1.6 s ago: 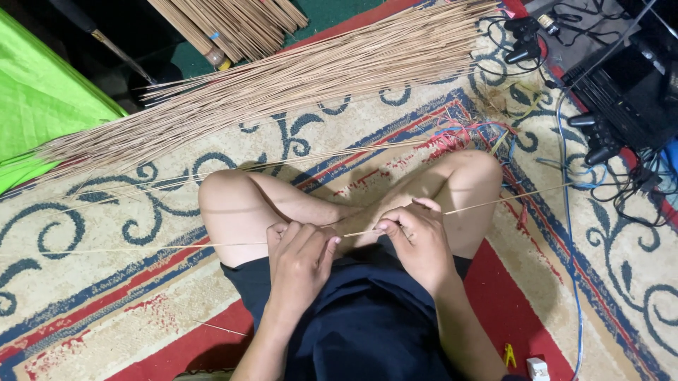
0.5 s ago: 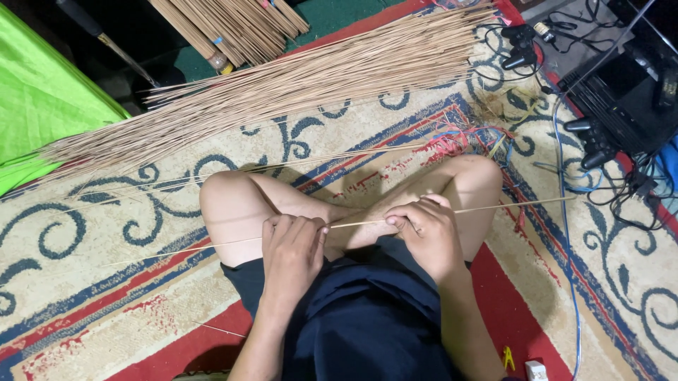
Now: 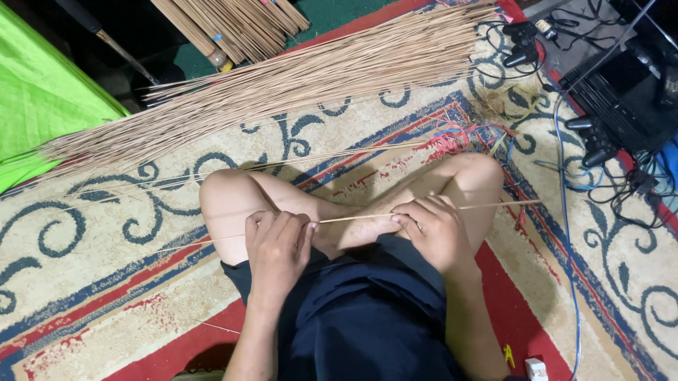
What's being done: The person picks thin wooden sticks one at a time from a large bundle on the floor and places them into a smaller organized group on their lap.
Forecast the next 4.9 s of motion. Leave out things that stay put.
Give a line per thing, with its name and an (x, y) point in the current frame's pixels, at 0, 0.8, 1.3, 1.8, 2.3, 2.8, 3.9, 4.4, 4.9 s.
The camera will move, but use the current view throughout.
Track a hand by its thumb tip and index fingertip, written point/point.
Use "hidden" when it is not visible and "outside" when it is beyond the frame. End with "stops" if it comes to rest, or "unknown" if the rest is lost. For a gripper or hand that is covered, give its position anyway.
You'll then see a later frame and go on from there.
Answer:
thin wooden stick: (302, 223) (256, 227) (258, 229) (265, 239) (265, 238) (262, 237) (246, 237) (258, 244) (265, 199)
left hand: (311, 222)/(307, 227) (310, 221)/(303, 224) (319, 225)/(314, 227) (341, 232)/(332, 241) (347, 235)/(340, 240) (358, 240)/(344, 237) (324, 227)/(321, 236) (325, 227)/(321, 236) (281, 208)/(282, 213)
right hand: (393, 215)/(396, 216) (391, 216)/(388, 215) (413, 218)/(408, 216) (384, 227)/(385, 225) (385, 222)/(384, 224) (376, 222)/(374, 227) (423, 228)/(420, 226) (409, 225)/(407, 224) (416, 201)/(415, 198)

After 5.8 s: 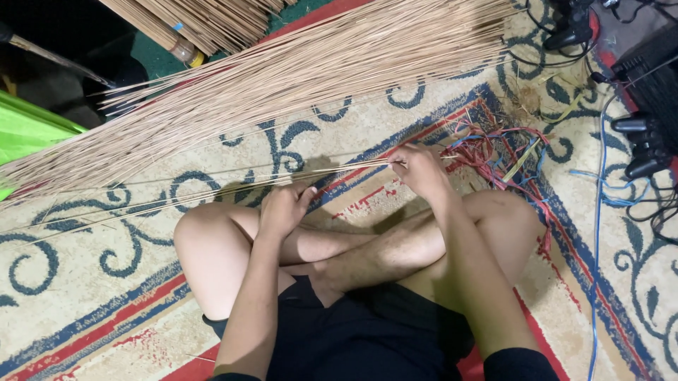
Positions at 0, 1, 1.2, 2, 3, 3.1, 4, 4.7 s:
small bunch of thin wooden sticks: (233, 187) (215, 204) (210, 206) (217, 199) (215, 200) (214, 202) (197, 210) (204, 200)
left hand: (314, 191)/(308, 200) (288, 176)/(285, 174) (300, 178)/(294, 178) (292, 173)/(287, 176) (291, 174)/(292, 175) (290, 173)/(290, 172) (298, 172)/(289, 173) (304, 174)/(288, 171)
right hand: (394, 169)/(392, 166) (385, 163)/(382, 163) (376, 169)/(369, 163) (394, 160)/(393, 161) (404, 166)/(399, 156) (403, 165)/(400, 152) (455, 113)/(409, 120) (404, 141)/(408, 150)

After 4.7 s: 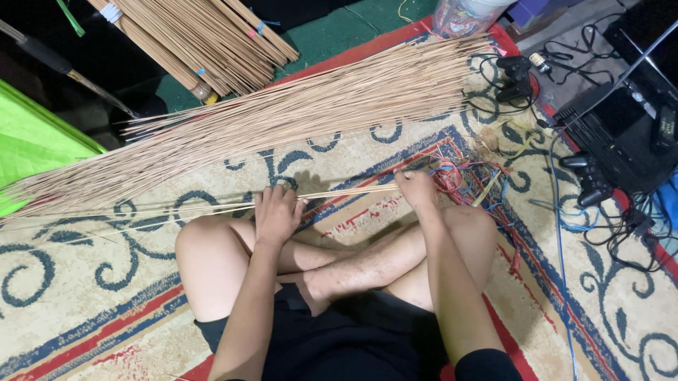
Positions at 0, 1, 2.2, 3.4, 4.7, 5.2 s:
small bunch of thin wooden sticks: (228, 207) (227, 205) (219, 205) (226, 213) (221, 220) (221, 220)
thin wooden stick: hidden hidden hidden hidden (271, 188) (251, 234)
left hand: (305, 203)/(291, 200) (305, 199)/(292, 202) (299, 197)/(292, 201) (304, 206)/(296, 196) (288, 190)/(284, 190) (267, 234)/(260, 242)
right hand: (393, 179)/(397, 187) (439, 142)/(407, 150) (393, 172)/(395, 187) (370, 199)/(374, 191) (375, 181)/(377, 182) (390, 216)/(397, 216)

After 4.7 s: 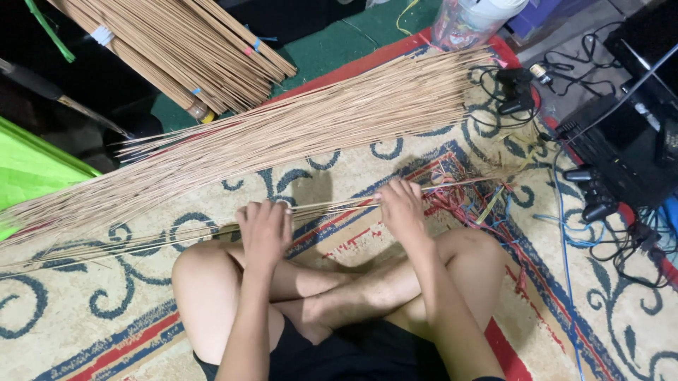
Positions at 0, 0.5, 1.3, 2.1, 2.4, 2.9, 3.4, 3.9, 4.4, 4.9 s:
small bunch of thin wooden sticks: (225, 231) (225, 231) (225, 231) (225, 231) (225, 231) (225, 231) (225, 231) (225, 231) (225, 231) (214, 245)
thin wooden stick: (270, 211) (250, 261) (240, 237) (265, 237) (262, 236) (240, 235) (238, 250) (214, 258) (215, 252) hidden
left hand: (288, 212)/(284, 212) (267, 260)/(260, 268) (267, 230)/(261, 231) (290, 231)/(287, 231) (285, 229)/(284, 226) (270, 237)/(263, 238) (305, 245)/(298, 248) (266, 244)/(258, 249) (284, 244)/(277, 244) (268, 237)/(260, 238)
right hand: (377, 201)/(378, 202) (393, 240)/(400, 239) (454, 188)/(465, 171) (455, 183)/(466, 157) (418, 181)/(417, 171) (385, 219)/(386, 217) (383, 234)/(382, 233) (383, 227)/(382, 231) (367, 236)/(365, 237) (375, 219)/(377, 217)

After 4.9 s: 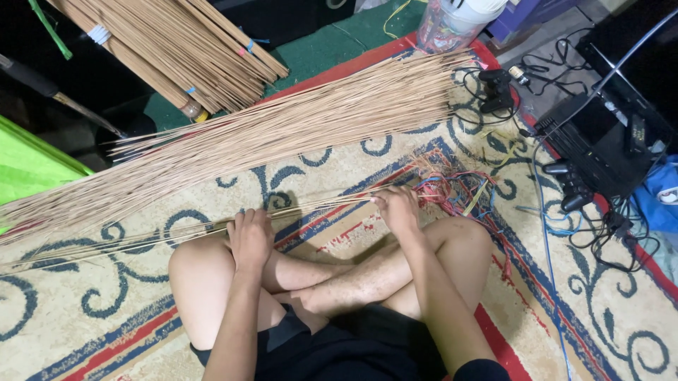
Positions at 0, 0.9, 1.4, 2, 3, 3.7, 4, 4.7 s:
left hand: (270, 220)/(262, 221) (284, 220)/(276, 223) (279, 217)/(271, 218) (276, 215)/(271, 217) (294, 208)/(290, 209) (272, 214)/(274, 209) (276, 213)/(276, 205) (289, 214)/(285, 211)
right hand: (373, 202)/(374, 200) (366, 205)/(364, 204) (367, 203)/(365, 201) (370, 201)/(369, 201) (371, 203)/(365, 204) (372, 203)/(364, 199) (370, 210)/(359, 195) (380, 211)/(376, 193)

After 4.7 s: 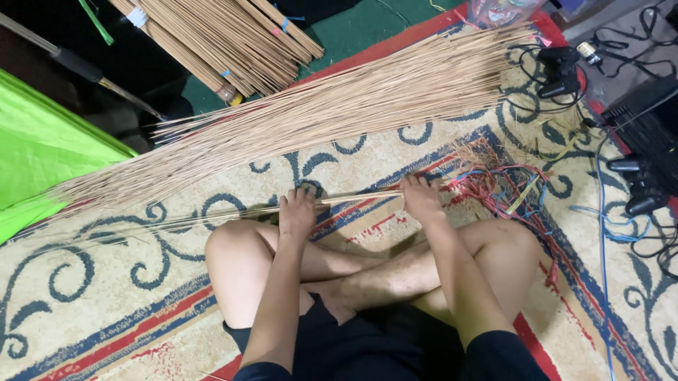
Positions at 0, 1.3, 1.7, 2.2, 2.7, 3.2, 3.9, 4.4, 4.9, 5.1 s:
small bunch of thin wooden sticks: (249, 214) (235, 214) (237, 202) (244, 195) (237, 200) (240, 206) stops
thin wooden stick: hidden hidden hidden hidden hidden hidden (290, 157) (289, 163) (295, 174) (304, 187)
left hand: (313, 205)/(308, 201) (305, 206)/(293, 206) (314, 194)/(302, 193) (314, 196)/(305, 199) (311, 195)/(301, 182) (304, 179)/(289, 155) (304, 178)/(290, 163) (295, 180)/(289, 172) (303, 184)/(303, 178) (314, 190)/(314, 189)
right hand: (406, 206)/(403, 186) (418, 169)/(418, 174) (421, 165)/(419, 153) (382, 191)/(389, 191) (387, 192)/(388, 177) (388, 186)/(387, 174) (386, 189)/(385, 176) (388, 189)/(385, 178) (395, 170)/(394, 155) (400, 166)/(397, 143)

